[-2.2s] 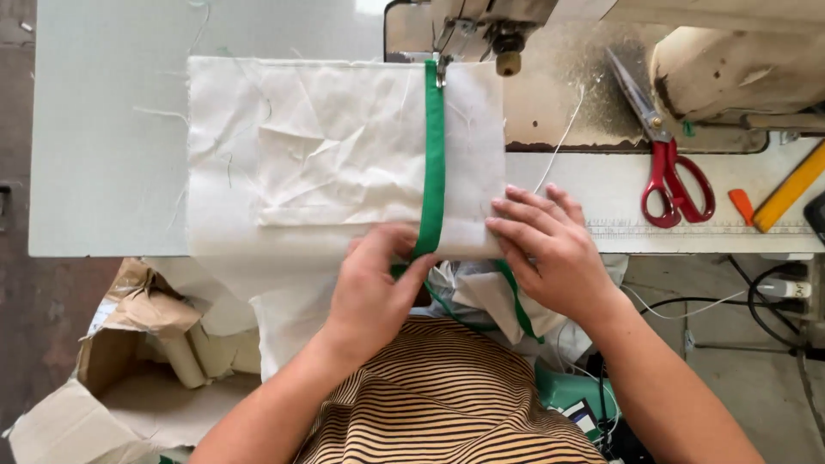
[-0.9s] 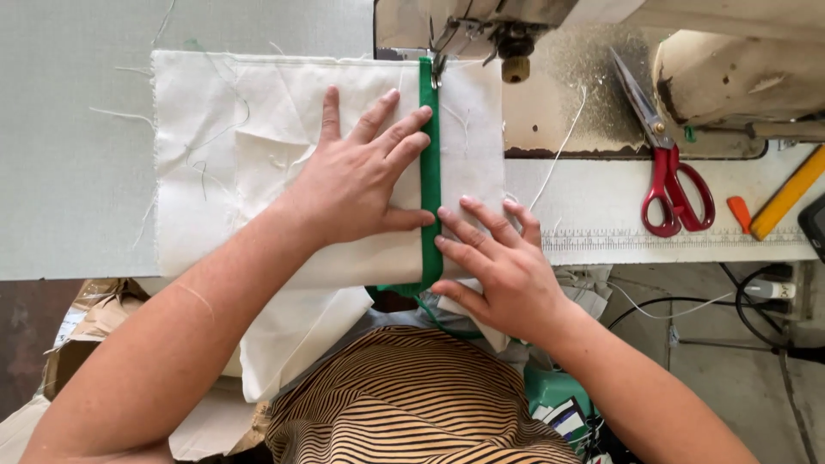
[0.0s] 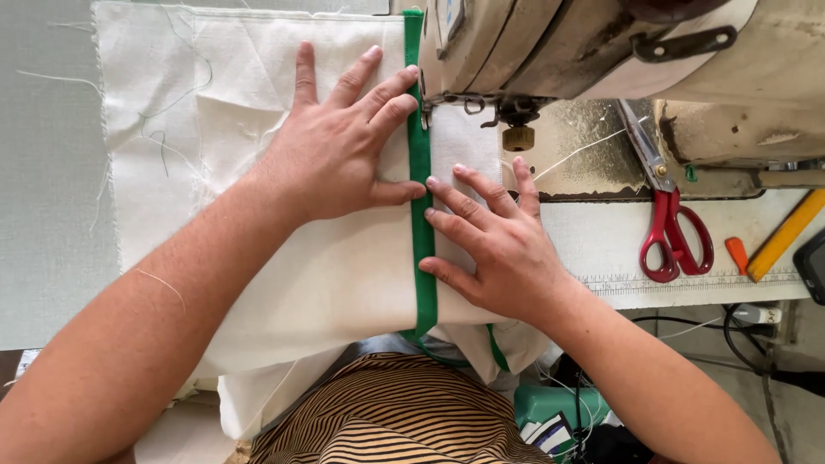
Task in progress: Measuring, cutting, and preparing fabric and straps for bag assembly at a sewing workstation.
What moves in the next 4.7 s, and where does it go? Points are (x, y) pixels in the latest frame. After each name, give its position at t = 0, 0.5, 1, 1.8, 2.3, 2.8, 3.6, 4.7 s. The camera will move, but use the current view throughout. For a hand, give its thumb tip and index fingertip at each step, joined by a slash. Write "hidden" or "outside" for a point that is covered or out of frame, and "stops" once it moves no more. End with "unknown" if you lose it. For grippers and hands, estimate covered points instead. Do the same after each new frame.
white fabric panel with pocket: (303, 180) (317, 163) (336, 175) (335, 169) (335, 169) (335, 169) (336, 161) (320, 155)
green strap: (421, 200) (424, 174) stops
red-handled scissors: (664, 193) (664, 193) (681, 205) (516, 24) hidden hidden (352, 358) (141, 180)
left hand: (429, 192)/(412, 100) (417, 73)/(424, 14) outside outside outside (8, 66)/outside (179, 142)/(170, 161) (158, 141)/(160, 156)
right hand: (420, 263)/(430, 220) (428, 224)/(427, 176) (681, 253)/(716, 235) (573, 152)/(580, 146) unknown

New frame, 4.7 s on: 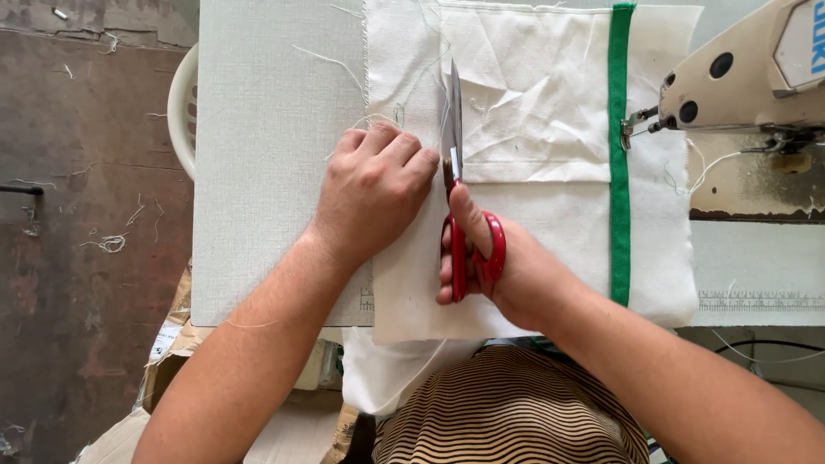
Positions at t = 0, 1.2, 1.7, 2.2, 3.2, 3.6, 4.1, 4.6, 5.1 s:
white fabric panel with pocket: (528, 170) (536, 192) (536, 192) (536, 192) (536, 192) (540, 196) (572, 211) (593, 227) (593, 227)
green strap: (620, 187) (620, 187) (620, 187) (620, 187) (620, 187) (595, 211) (599, 221) (609, 247) (652, 260)
red-handled scissors: (456, 187) (516, 275) (792, 285) (802, 222) outside stops
left hand: (428, 155)/(422, 167) (124, 167)/(132, 181) (416, 92)/(362, 27) (241, 38)/(147, 19) unknown
right hand: (461, 190)/(440, 248) (531, 327)/(561, 327) (788, 329)/(795, 338) (771, 251)/(795, 263) outside (691, 249)/(712, 191) (710, 290)/(702, 279) (651, 362)/(655, 357) (701, 367)/(720, 364)

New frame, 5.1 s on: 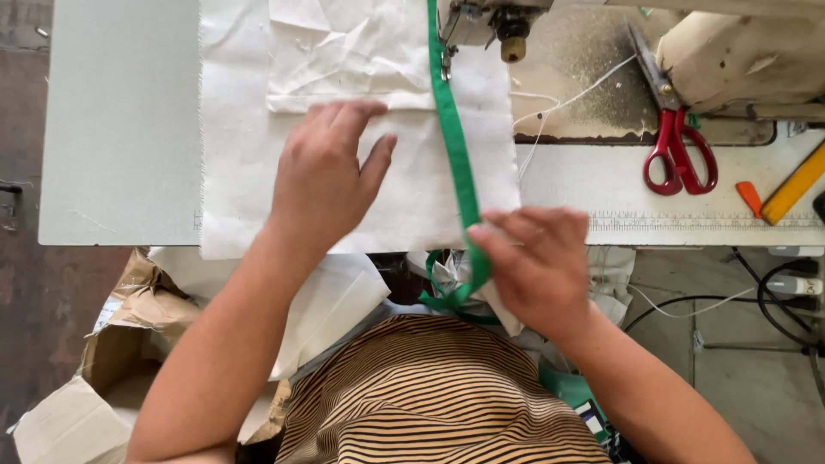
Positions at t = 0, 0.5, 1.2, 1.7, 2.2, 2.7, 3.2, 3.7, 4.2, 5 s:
white fabric panel with pocket: (358, 110) (352, 116) (351, 113) (351, 108) (349, 72) (352, 34) (355, 71) stops
green strap: (460, 161) (444, 173) (442, 158) (440, 146) (438, 122) (440, 114) (444, 149) stops
yellow wooden ruler: (795, 182) (795, 182) (795, 182) (795, 182) (795, 182) (795, 182) (818, 158) (822, 164) (819, 350) (445, 244)
left hand: (388, 137)/(381, 115) (442, 135)/(435, 104) (448, 166)/(432, 107) (441, 168)/(432, 115) (441, 135)/(429, 86) (442, 95)/(438, 30) (453, 148)/(440, 69) (390, 150)/(350, 70) (446, 216)/(438, 143) (418, 163)/(407, 117)
right hand: (479, 243)/(478, 229) (464, 259)/(449, 252) (457, 215)/(457, 174) (442, 235)/(445, 171) (440, 200)/(443, 135) (442, 162)/(442, 96) (792, 207)/(791, 221) (762, 210)/(789, 220) outside (450, 362)/(450, 339)

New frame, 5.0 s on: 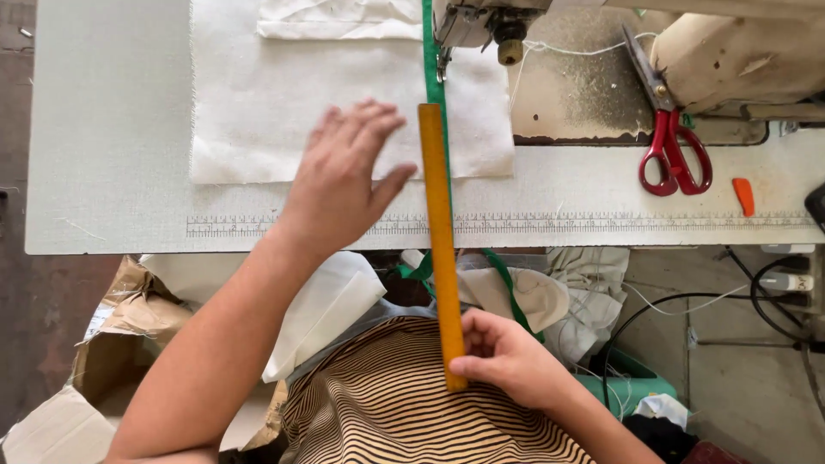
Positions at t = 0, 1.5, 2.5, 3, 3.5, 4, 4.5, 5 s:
yellow wooden ruler: (442, 247) (427, 263) (426, 256) (425, 258) (424, 256) (416, 240) outside (796, 173)
orange tailor's chalk: (744, 196) (450, 246) (451, 243) (435, 120) (618, 115) (765, 178) stops
left hand: (414, 166)/(403, 120) (431, 210)/(422, 171) (430, 203)/(437, 173) (430, 209)/(437, 173) (430, 205)/(436, 172) (393, 183)/(403, 157) (439, 183)/(448, 147) (447, 158)/(438, 109)
right hand: (449, 368)/(448, 344) (458, 243)/(460, 243) (458, 244)/(456, 241) (448, 120)/(436, 117) (625, 118)/(613, 108) (448, 323)/(452, 292) outside/(805, 250) outside

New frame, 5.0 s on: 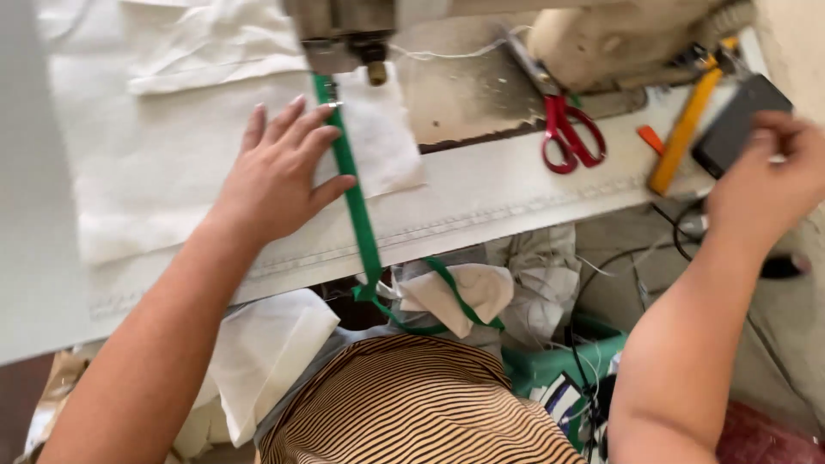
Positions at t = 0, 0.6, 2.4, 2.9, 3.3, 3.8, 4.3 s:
white fabric panel with pocket: (232, 90) (232, 90) (205, 44) (212, 28) (217, 30) (198, 97) (236, 174)
green strap: (349, 180) (349, 180) (345, 139) (347, 132) (348, 133) (340, 117) (365, 107)
black smartphone: (740, 125) (729, 131) (715, 161) stops
left hand: (355, 181)/(337, 134) (342, 163)/(322, 122) (332, 96)/(319, 23) (336, 93)/(324, 28) (338, 90)/(324, 26) (260, 31)/outside (301, 151)/(268, 98)
right hand: (767, 140)/(756, 123) (768, 96)/(761, 74) (484, 146)/(443, 74) unknown

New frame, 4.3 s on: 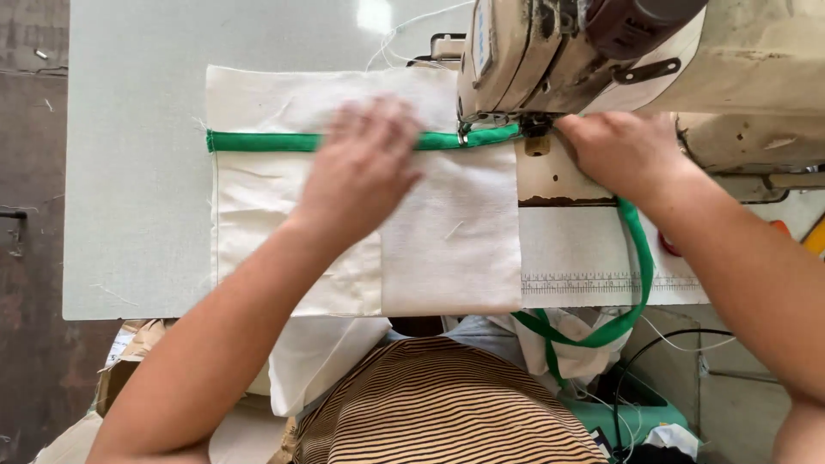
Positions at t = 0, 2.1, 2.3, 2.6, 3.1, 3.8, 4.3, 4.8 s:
white fabric panel with pocket: (363, 191) (351, 186) (366, 183) (372, 184) (492, 242) (541, 241) (540, 238) (537, 203)
green strap: (483, 137) (480, 129) (487, 125) (488, 126) (428, 203) (463, 234) (463, 241) (460, 214)
left hand: (419, 175)/(404, 121) (453, 204)/(454, 129) (362, 132)/(379, 95) (315, 132)/(325, 98) (421, 266)/(419, 209) (467, 218)/(454, 161) (464, 227)/(455, 170) (468, 196)/(453, 134)

